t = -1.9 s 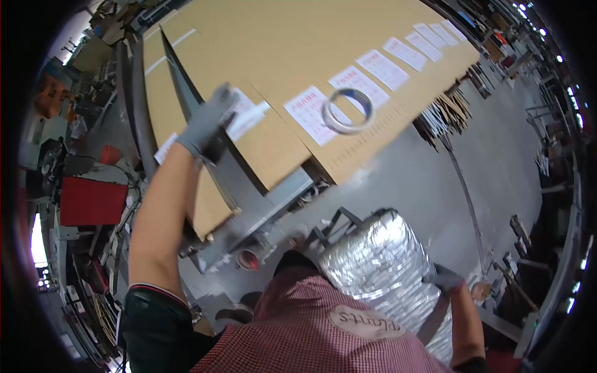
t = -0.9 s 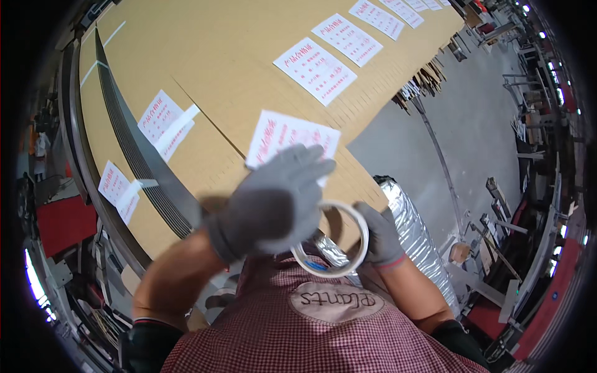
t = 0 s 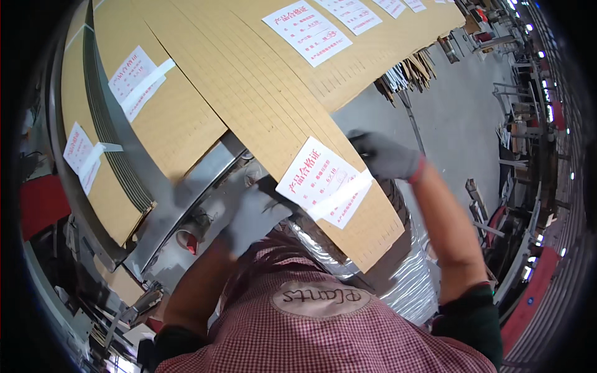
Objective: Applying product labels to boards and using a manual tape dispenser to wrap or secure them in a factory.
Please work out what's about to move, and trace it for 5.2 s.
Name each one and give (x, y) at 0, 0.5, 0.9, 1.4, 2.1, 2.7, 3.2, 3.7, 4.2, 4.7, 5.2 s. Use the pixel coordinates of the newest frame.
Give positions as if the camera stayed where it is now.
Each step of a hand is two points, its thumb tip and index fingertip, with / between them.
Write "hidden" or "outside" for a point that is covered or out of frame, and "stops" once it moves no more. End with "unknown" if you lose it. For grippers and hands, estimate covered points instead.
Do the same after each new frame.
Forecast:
roll of white tape: (359, 145) (295, 238) (382, 170) (355, 200) (368, 172) (369, 140) (294, 252) (382, 202) (366, 148) (369, 116) (275, 215)
labelled bundle of long brown boards: (252, 98) (253, 92) (229, 94) (269, 133) (269, 133) (269, 133) (286, 167) (274, 136) (303, 175) (355, 237) (353, 231)
left hand: (286, 207)/(284, 199) (270, 262)/(270, 247) (346, 202)/(344, 166) (354, 253)/(337, 240) (316, 210)/(317, 198) (293, 211)/(288, 205) (277, 276)/(258, 259) (353, 220)/(341, 183) (358, 234)/(385, 214) (256, 212)/(255, 215) (258, 240)/(244, 229)
right hand: (361, 150)/(351, 148) (302, 214)/(322, 171) (380, 184)/(392, 175) (386, 229)/(370, 227) (348, 226)/(347, 212) (362, 155)/(353, 149) (305, 215)/(318, 167) (401, 239)/(403, 217) (369, 158)/(363, 154) (361, 127)/(357, 127) (295, 205)/(298, 148)

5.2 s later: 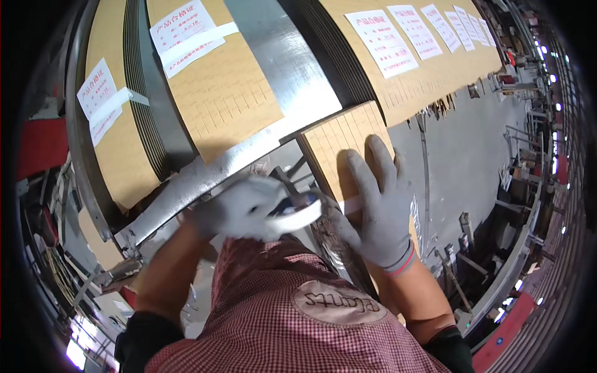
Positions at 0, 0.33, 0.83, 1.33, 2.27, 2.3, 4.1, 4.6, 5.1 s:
roll of white tape: (295, 212) (419, 168) (415, 150) (389, 24) (365, 12) (371, 5) (344, 190) (446, 137) (426, 176)
labelled bundle of long brown boards: (189, 33) (189, 33) (188, 24) (146, 7) stops
labelled bundle of long brown boards: (378, 242) (388, 262) (387, 246) (313, 133) outside stops
labelled bundle of long brown boards: hidden hidden hidden outside outside outside (393, 52) (387, 43) (409, 95)
left hand: (277, 235)/(264, 220) (400, 190)/(379, 169) (275, 143)/(296, 96) (241, 28)/(280, 3) outside outside (348, 205)/(343, 185) (414, 186)/(434, 139) (425, 224)/(414, 210)
right hand: (332, 207)/(354, 151) (421, 171)/(402, 156) (412, 146)/(415, 158) (442, 212)/(457, 185) (425, 162)/(430, 129) (417, 148)/(415, 121) (391, 167)/(406, 126) (433, 153)/(436, 150) (458, 196)/(451, 179)

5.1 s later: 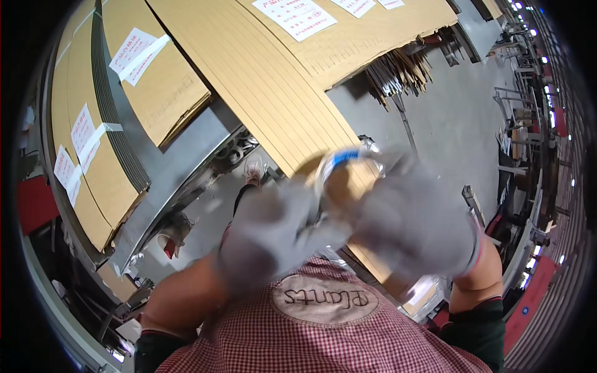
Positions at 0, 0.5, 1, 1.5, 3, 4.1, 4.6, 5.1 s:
roll of white tape: (350, 182) (363, 164) (373, 148) (367, 130) (366, 140) outside stops
labelled bundle of long brown boards: (275, 103) (250, 109) (272, 103) (297, 141) (348, 225) (362, 274) (446, 361) (304, 329)
left hand: (338, 243)/(320, 229) (278, 173)/(285, 161) (347, 188)/(331, 154) (344, 203)/(372, 179) (342, 162)/(337, 129) (328, 320)/(362, 331) outside (301, 366)/(284, 336)
right hand: (375, 207)/(356, 189) (316, 164)/(321, 115) (393, 144)/(385, 139) (370, 136)/(368, 132) (395, 147)/(388, 129) (441, 309)/(439, 291) (353, 293)/(354, 275) (328, 307)/(338, 288)

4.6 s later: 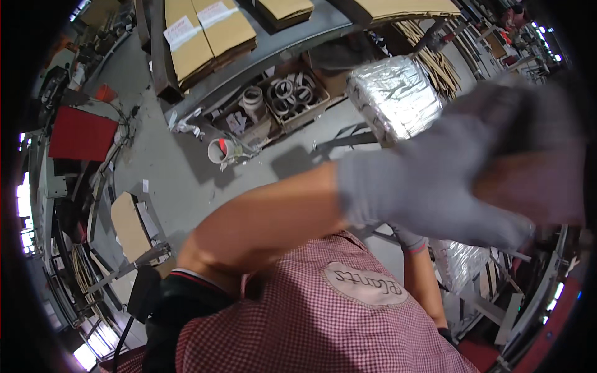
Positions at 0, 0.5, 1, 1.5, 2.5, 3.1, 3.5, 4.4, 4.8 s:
labelled bundle of long brown boards: (522, 177) (364, 210) (379, 201) (429, 217) (481, 165) (463, 207) (421, 222) (382, 281) (390, 290)
left hand: (486, 247)/(496, 113) (343, 260)/(335, 185) (363, 237)/(350, 177) (412, 238)/(425, 224) (430, 265)/(477, 248) (434, 314)/(489, 275) (399, 254)/(396, 198) (362, 255)/(383, 247) (343, 292)/(361, 288)
right hand: (400, 211)/(400, 198) (372, 238)/(384, 213) (370, 230)/(375, 216) (529, 320)/(537, 311) (509, 300)/(508, 304) (528, 294)/(529, 271) (462, 261)/(455, 204) (404, 286)/(402, 250) (408, 293)/(402, 258)

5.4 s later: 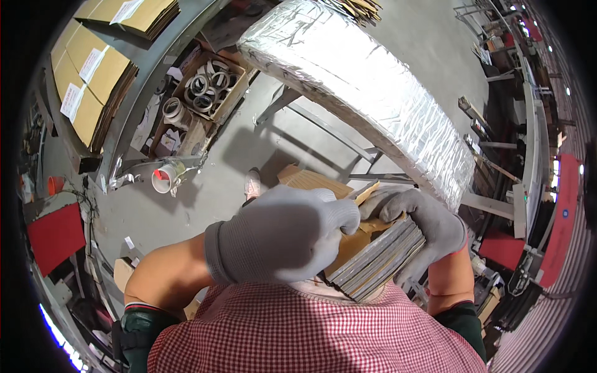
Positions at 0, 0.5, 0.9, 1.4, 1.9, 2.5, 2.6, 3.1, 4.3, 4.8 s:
labelled bundle of long brown boards: (371, 252) (353, 221) (353, 216) (362, 174) (405, 158) outside outside outside outside outside
left hand: (328, 236)/(336, 230) (316, 253)/(316, 207) (331, 242)/(338, 168) (230, 212)/(234, 194) (399, 204)/(409, 188) (199, 6)/(185, 10) (198, 1)/(174, 8) outside outside (272, 19)/(270, 18)
right hand: (404, 288)/(384, 220) (361, 257)/(369, 189) (346, 246)/(373, 176) (368, 221)/(406, 158) (543, 253)/(552, 253) (428, 148)/(421, 130) (385, 103)/(378, 83) (372, 41)/(368, 52) outside outside

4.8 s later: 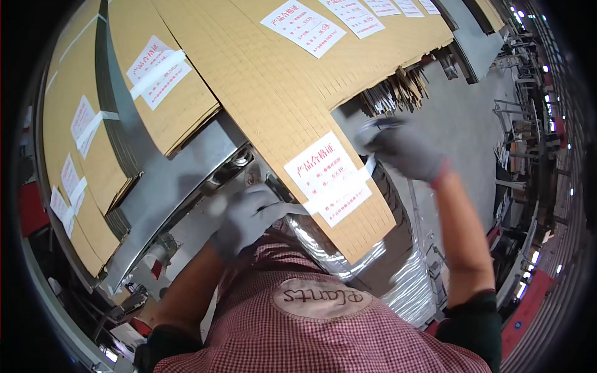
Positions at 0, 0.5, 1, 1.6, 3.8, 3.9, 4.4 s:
roll of white tape: (378, 133) (277, 241) (391, 154) (367, 240) hidden hidden (380, 145)
labelled bundle of long brown boards: (257, 89) (267, 93) (241, 84) (292, 137) (315, 169) (333, 178) (341, 206)
left hand: (291, 216)/(289, 208) (269, 247)/(253, 238) (330, 213)/(353, 157) (289, 267)/(289, 259) (324, 206)/(371, 188) (354, 210)/(386, 196) (362, 260)/(389, 235)
right hand: (374, 162)/(367, 156) (306, 199)/(320, 164) (371, 173)/(384, 172) (383, 222)/(376, 217) (326, 135)/(327, 131) (330, 120)/(329, 118) (395, 172)/(385, 158)

